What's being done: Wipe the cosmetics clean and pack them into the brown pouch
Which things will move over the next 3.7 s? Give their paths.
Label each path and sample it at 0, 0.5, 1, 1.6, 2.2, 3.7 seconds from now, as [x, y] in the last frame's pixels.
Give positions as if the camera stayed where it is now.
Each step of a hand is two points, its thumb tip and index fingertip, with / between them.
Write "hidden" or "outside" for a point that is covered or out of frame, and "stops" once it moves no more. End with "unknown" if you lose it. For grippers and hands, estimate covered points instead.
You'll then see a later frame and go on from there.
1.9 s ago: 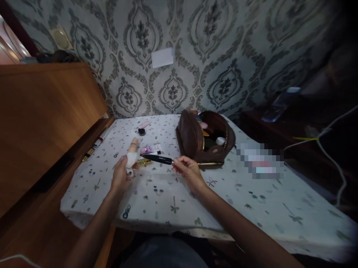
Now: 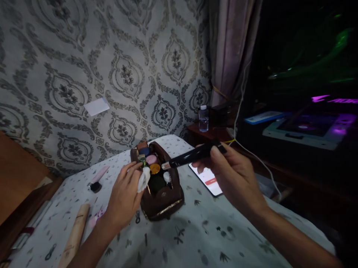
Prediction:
white wipe: [144, 179] [150, 175] [150, 177] [150, 177] [151, 176] [99, 229]
black cosmetic tube: [193, 156] [155, 135] [143, 147] hidden hidden hidden
left hand: [141, 183]/[146, 175] [145, 179]/[149, 170] [145, 182]/[151, 171] [144, 181]/[150, 174] [143, 182]/[148, 176] [97, 219]/[106, 221]
right hand: [211, 148]/[199, 155] [155, 128]/[157, 136] [143, 141]/[145, 147] [146, 155]/[141, 159] [144, 157]/[139, 156] [140, 160]/[141, 159]

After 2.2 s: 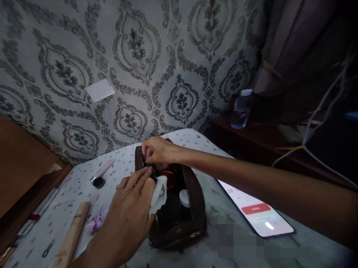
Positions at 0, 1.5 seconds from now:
white wipe: [159, 194] [84, 257]
left hand: [147, 203]/[154, 195] [80, 246]/[95, 242]

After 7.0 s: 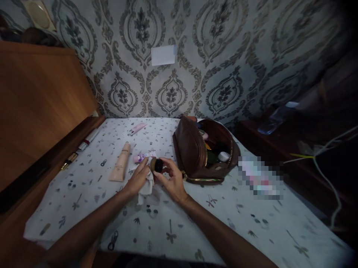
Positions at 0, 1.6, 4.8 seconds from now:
white wipe: [147, 185] [153, 164] [149, 173]
left hand: [151, 162]/[155, 162] [153, 165]/[158, 162] [156, 168]/[154, 162]
right hand: [155, 171]/[158, 159] [148, 176]/[152, 172] [208, 127]/[209, 123]

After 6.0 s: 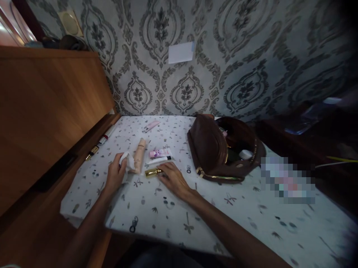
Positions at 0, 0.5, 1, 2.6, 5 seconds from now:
white wipe: [126, 162] [144, 168] [158, 174] hidden hidden
shiny gold tube: [154, 172] [156, 170] [165, 173] [157, 171] hidden
gold-capped makeup bottle: [92, 153] [92, 153] [92, 153] hidden [171, 166]
left hand: [126, 158]/[127, 156] [144, 166]/[147, 162] [159, 177]/[161, 168] unknown
right hand: [159, 174]/[155, 168] [159, 173]/[157, 172] [162, 174]/[158, 171] [163, 173]/[161, 170] [173, 173]/[168, 166]

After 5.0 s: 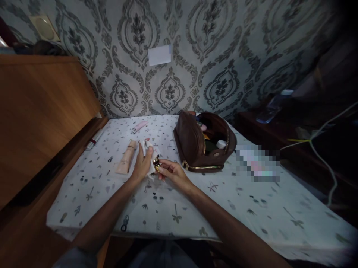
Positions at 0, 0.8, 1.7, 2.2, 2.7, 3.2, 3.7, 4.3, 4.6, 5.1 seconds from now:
white wipe: hidden [150, 158] [150, 159] [151, 159] [150, 160] [151, 160] [151, 163] [158, 164] [154, 162] [182, 158]
gold-capped makeup bottle: [156, 162] [160, 163] [159, 163] [162, 164] [164, 163] [165, 162] [169, 155] [167, 173] [166, 172] [276, 133]
right hand: [158, 168]/[154, 163] [163, 164]/[161, 168] [160, 164]/[159, 167] [163, 161]/[162, 166] [166, 159]/[162, 166] [166, 157]/[164, 165] [170, 156]/[168, 156] [166, 157]/[162, 169] [160, 164]/[161, 172] [236, 149]/[227, 146]

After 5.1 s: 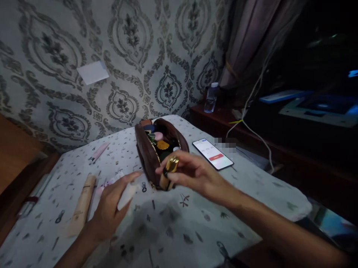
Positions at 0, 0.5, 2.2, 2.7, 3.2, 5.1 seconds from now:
white wipe: [128, 195] [157, 175] [155, 179] [151, 187] hidden [119, 202]
gold-capped makeup bottle: [168, 172] [182, 123] hidden hidden hidden hidden
slim pale pink tube: [100, 152] [100, 152] [100, 152] [100, 152] [101, 151] [137, 199]
left hand: [131, 189]/[142, 172] [146, 175]/[159, 153] [146, 177]/[156, 159] [141, 188]/[151, 166] [97, 160]/[97, 155] [119, 182]/[123, 180]
right hand: [165, 176]/[161, 171] [181, 127]/[182, 122] unknown

